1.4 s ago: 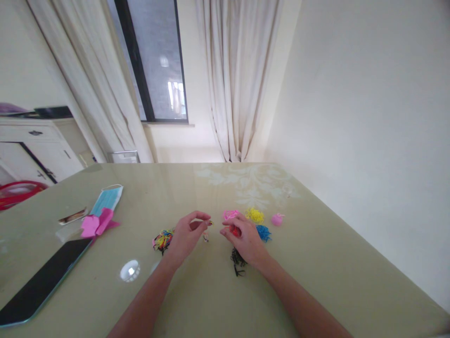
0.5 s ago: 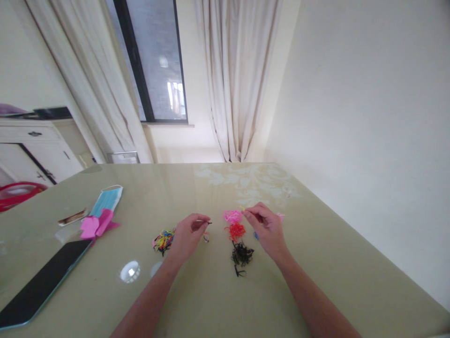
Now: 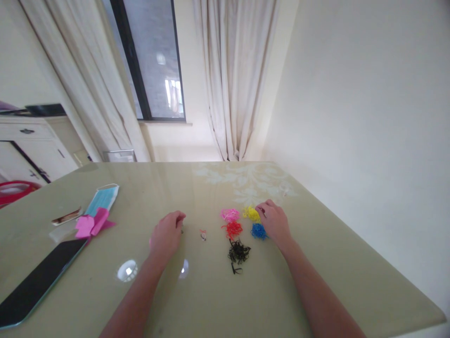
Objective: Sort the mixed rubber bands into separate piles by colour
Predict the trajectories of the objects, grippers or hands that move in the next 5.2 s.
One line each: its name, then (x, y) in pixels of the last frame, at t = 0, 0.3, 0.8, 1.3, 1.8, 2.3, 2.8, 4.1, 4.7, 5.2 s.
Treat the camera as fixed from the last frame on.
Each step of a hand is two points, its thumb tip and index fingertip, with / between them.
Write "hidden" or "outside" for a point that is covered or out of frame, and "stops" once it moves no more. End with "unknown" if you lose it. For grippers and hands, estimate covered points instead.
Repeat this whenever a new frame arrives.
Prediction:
red rubber band: hidden hidden hidden (223, 228) (249, 211) (252, 210) (234, 225) hidden hidden hidden
black rubber band: (203, 238) (203, 238) (203, 238) (203, 238) (203, 238) (204, 235) (204, 227) (251, 216) hidden hidden
pink rubber band: (202, 231) (202, 231) (202, 231) hidden hidden hidden hidden (209, 226) (223, 234) (254, 208)
left hand: (180, 220)/(185, 218) (195, 228)/(200, 228) (197, 226)/(200, 229) (218, 231)/(221, 231) (201, 235)/(207, 231) (201, 233)/(203, 237) (203, 227)/(203, 230) (211, 226)/(211, 228) (223, 238)/(222, 238) (179, 223)/(185, 221)
right hand: (259, 207)/(256, 212) (256, 206)/(252, 211) (245, 208)/(242, 211) (226, 227)/(226, 230) (252, 211)/(249, 211) (254, 210)/(252, 209) (237, 222)/(233, 225) (250, 216)/(250, 220) (226, 238)/(225, 236) (254, 210)/(253, 212)

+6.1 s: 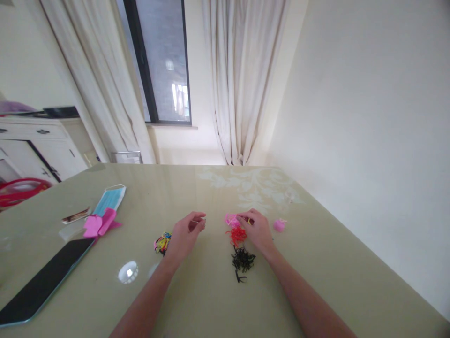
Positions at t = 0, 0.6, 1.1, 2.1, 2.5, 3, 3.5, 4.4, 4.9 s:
black rubber band: (201, 220) (223, 232) (234, 223) (238, 248) hidden hidden hidden hidden hidden
pink rubber band: hidden hidden hidden (202, 224) (228, 237) (263, 219) (251, 214) (236, 221) hidden
left hand: (207, 220)/(206, 218) (224, 230)/(220, 230) (211, 231)/(213, 230) (203, 224)/(203, 227) (230, 235)/(229, 238) (193, 233)/(193, 231) (185, 235)/(190, 238) (204, 223)/(206, 222) (216, 228)/(215, 224)
right hand: (239, 216)/(237, 218) (227, 233)/(227, 232) (240, 224)/(237, 225) (238, 246)/(238, 251) (227, 243)/(229, 241) (262, 221)/(257, 226) (253, 214)/(250, 220) (236, 222)/(234, 223) (237, 226)/(239, 230)

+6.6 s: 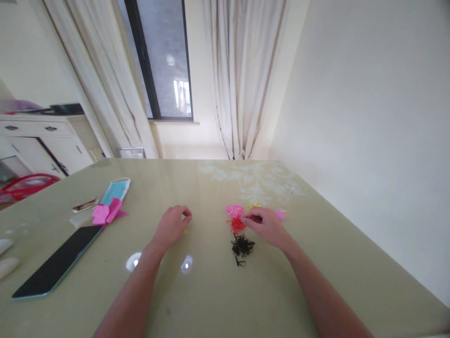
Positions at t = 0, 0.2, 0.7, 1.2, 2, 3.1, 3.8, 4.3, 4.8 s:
black rubber band: hidden (210, 213) (238, 212) (255, 212) hidden hidden hidden hidden hidden
black rubber band: hidden hidden hidden hidden (210, 213) (257, 208) (242, 241) hidden hidden
left hand: (190, 215)/(191, 218) (210, 209)/(210, 208) (217, 217)/(217, 213) (182, 224)/(184, 227) (210, 210)/(209, 211) (197, 220)/(196, 221) (193, 225)/(193, 228) (225, 222)/(223, 221) (229, 226)/(226, 226)
right hand: (242, 218)/(242, 223) (240, 215)/(240, 216) (244, 215)/(245, 218) (257, 215)/(258, 218) (233, 225)/(233, 227) (257, 210)/(257, 212) (243, 241)/(242, 242) (227, 231)/(229, 225) (227, 231)/(228, 228)

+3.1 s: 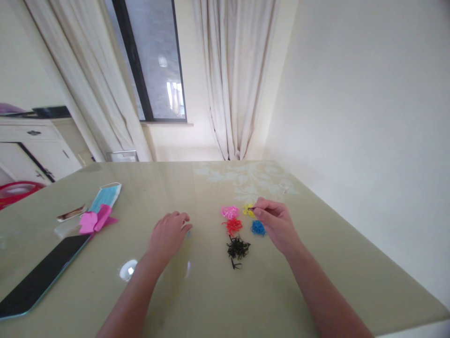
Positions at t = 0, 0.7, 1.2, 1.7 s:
black rubber band: (251, 208) (238, 242) hidden hidden
left hand: (191, 224)/(191, 224) (188, 228)/(188, 231) (219, 224)/(218, 224) (224, 228)/(221, 228)
right hand: (252, 211)/(252, 213) (238, 243)/(238, 244) (222, 234)/(224, 227) (222, 234)/(223, 230)

